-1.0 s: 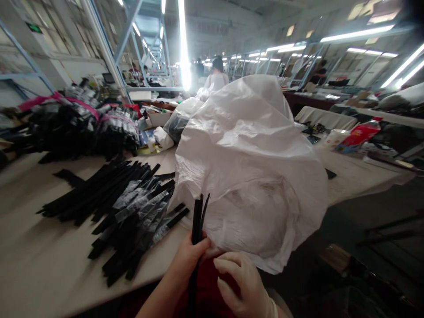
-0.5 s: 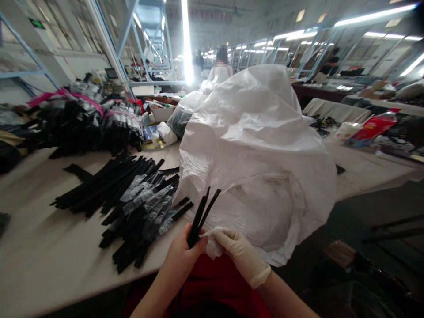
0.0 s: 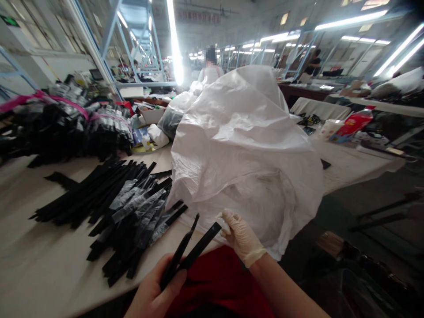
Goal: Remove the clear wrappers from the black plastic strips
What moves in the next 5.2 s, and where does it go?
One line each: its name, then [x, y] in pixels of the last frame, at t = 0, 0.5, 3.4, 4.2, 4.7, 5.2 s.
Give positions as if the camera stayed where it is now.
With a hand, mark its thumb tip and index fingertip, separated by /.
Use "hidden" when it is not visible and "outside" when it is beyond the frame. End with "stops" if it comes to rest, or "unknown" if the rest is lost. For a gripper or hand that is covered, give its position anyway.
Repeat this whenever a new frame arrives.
black plastic strip: [178, 256] [184, 259] [173, 215] [228, 200] [220, 211] [210, 222]
black plastic strip: [197, 250] [203, 258] [177, 216] [230, 199] [223, 210] [212, 220]
bunch of clear plastic wrappers: hidden hidden [239, 197] [242, 198] [237, 211] [230, 232]
left hand: [186, 268]/[186, 262] [189, 273]/[193, 270] [189, 226]/[189, 221] [238, 192]/[236, 200] [236, 210]/[228, 215] [224, 224]/[219, 225]
right hand: [223, 212]/[220, 219] [222, 216]/[222, 221] [237, 202]/[237, 206] [242, 196]/[240, 191] [256, 211]/[245, 220] [221, 214]/[215, 215]

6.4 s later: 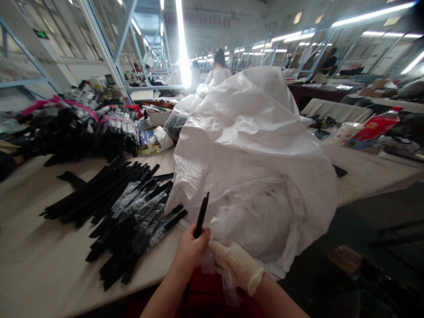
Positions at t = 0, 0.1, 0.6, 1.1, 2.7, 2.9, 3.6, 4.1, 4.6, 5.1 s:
black plastic strip: [198, 230] [200, 229] [186, 246] [188, 259] [169, 263] [146, 263] [171, 289] [174, 284] [165, 278] [124, 248]
black plastic strip: [200, 228] [202, 227] [194, 240] [198, 251] [192, 235] [172, 226] [198, 242] [197, 238] [191, 238] [146, 222]
bunch of clear plastic wrappers: [222, 265] [221, 263] [227, 243] [225, 243] [217, 249] [223, 251] [216, 253] [211, 246] [214, 240] [217, 234]
left hand: [211, 229]/[208, 234] [212, 225]/[208, 233] [194, 248]/[195, 251] [198, 265]/[197, 279] [176, 258]/[177, 263] [162, 259]/[166, 265] [184, 276]/[181, 255] [185, 274]/[185, 258] [179, 268]/[182, 271] [134, 236]/[137, 234]
right hand: [209, 240]/[209, 243] [202, 249]/[204, 254] [219, 215]/[217, 226] [212, 218]/[212, 222] [207, 228]/[205, 233] [216, 224]/[209, 226] [197, 248]/[200, 253] [195, 251]/[199, 259] unknown

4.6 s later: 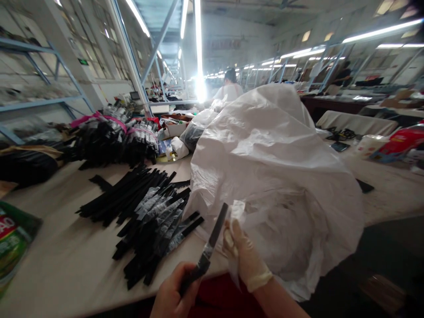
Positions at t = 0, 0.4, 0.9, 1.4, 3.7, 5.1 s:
black plastic strip: [187, 282] [150, 248] [198, 235] [203, 245] [198, 249] [212, 262]
black plastic strip: [211, 245] [169, 225] hidden hidden hidden hidden
bunch of clear plastic wrappers: [234, 249] [237, 243] [224, 256] [234, 266] [226, 268] hidden
left hand: [201, 273]/[203, 277] [160, 237]/[161, 236] [199, 240]/[197, 246] [209, 251]/[207, 257] [210, 249]/[208, 253] [217, 266]/[221, 284]

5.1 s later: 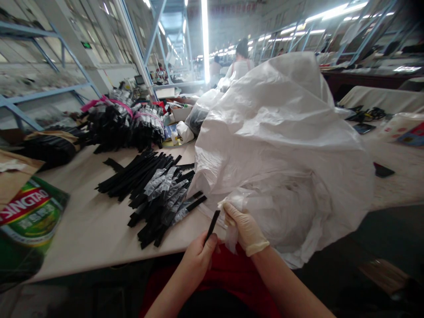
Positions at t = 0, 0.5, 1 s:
black plastic strip: [211, 230] [212, 229] [212, 213]
bunch of clear plastic wrappers: hidden [227, 221] [228, 236]
left hand: [215, 233]/[218, 248] [219, 237]/[221, 250] [197, 238]/[199, 230]

